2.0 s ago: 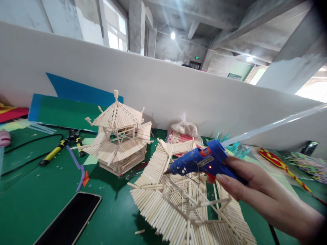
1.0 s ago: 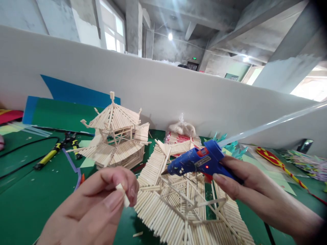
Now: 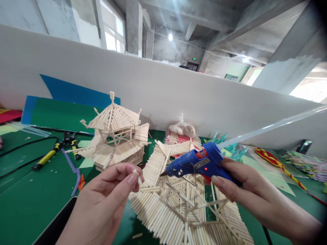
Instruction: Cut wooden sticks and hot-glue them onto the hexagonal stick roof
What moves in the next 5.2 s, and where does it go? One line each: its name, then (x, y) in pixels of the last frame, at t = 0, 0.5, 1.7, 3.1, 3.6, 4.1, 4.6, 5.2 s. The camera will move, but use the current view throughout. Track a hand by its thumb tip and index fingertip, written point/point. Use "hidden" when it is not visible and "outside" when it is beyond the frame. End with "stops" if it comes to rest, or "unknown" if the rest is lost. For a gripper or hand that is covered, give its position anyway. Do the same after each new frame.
blue hot glue gun: (199, 163) (200, 165) (198, 162) (200, 163) (200, 163) (201, 163) (206, 163) (208, 164)
short wooden stick piece: (137, 178) (139, 177) (139, 177) (157, 167) (158, 168) (159, 169) (160, 172) (162, 173)
left hand: (137, 172)/(133, 175) (139, 174)/(134, 174) (139, 173)/(135, 172) (158, 165)/(159, 166) (159, 166)/(160, 166) (159, 167)/(161, 168) (160, 169)/(162, 170) (161, 170)/(164, 174)
right hand: (213, 178)/(210, 183) (214, 181)/(207, 181) (211, 179)/(204, 177) (214, 179)/(212, 184) (214, 179)/(211, 185) (214, 180)/(210, 184) (218, 177)/(215, 183) (220, 180)/(215, 183)

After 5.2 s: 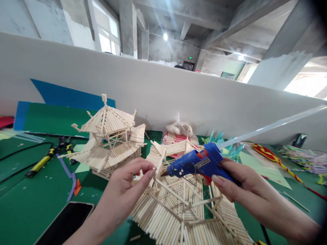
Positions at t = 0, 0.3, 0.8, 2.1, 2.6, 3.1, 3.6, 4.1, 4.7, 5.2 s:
right hand: (212, 178)/(208, 182) (212, 177)/(206, 180) (213, 177)/(209, 181) (215, 180)/(210, 181) (214, 180)/(208, 182) (214, 180)/(203, 174) (214, 179)/(205, 177) (214, 180)/(205, 177) (215, 179)/(206, 178) (214, 179)/(207, 179)

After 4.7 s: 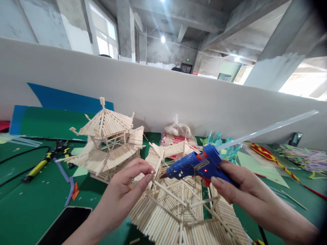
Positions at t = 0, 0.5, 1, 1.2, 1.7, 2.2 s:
left hand: (151, 176)/(155, 180) (151, 176)/(157, 172) (153, 175)/(156, 179) (153, 175)/(155, 180) (152, 176)/(155, 182) (145, 174)/(150, 169)
right hand: (211, 179)/(203, 178) (210, 179)/(204, 180) (211, 180)/(203, 178) (212, 179)/(207, 182) (212, 179)/(207, 183) (213, 179)/(210, 184)

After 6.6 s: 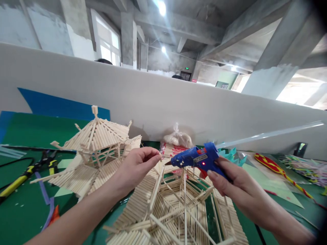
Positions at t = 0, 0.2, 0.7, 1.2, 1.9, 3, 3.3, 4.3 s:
blue hot glue gun: (199, 159) (196, 157) (195, 157) (195, 156) (196, 157) (211, 152) stops
left hand: (162, 155)/(162, 162) (162, 155)/(162, 161) (164, 156)/(163, 162) (164, 155)/(163, 161) (165, 156)/(164, 162) (166, 159)/(168, 165) (165, 157)/(167, 163) (164, 154)/(163, 160)
right hand: (209, 173)/(208, 181) (205, 172)/(205, 180) (205, 173)/(204, 178) (204, 171)/(203, 176) (205, 169)/(206, 176) (220, 165)/(218, 173) (221, 166)/(218, 173) (220, 166)/(223, 178)

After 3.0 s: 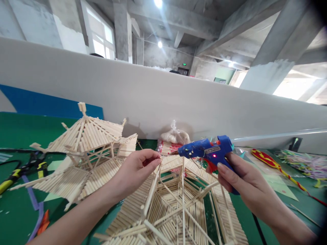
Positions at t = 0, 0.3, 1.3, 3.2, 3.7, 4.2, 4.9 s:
blue hot glue gun: (209, 150) (212, 150) (211, 151) outside outside stops
short wooden stick piece: (160, 161) (159, 159) (157, 156) hidden hidden hidden hidden
left hand: (162, 159)/(164, 165) (161, 157)/(163, 163) (160, 153)/(159, 160) unknown
right hand: (219, 164)/(217, 173) (220, 165)/(217, 173) (220, 166)/(223, 178) outside outside outside outside

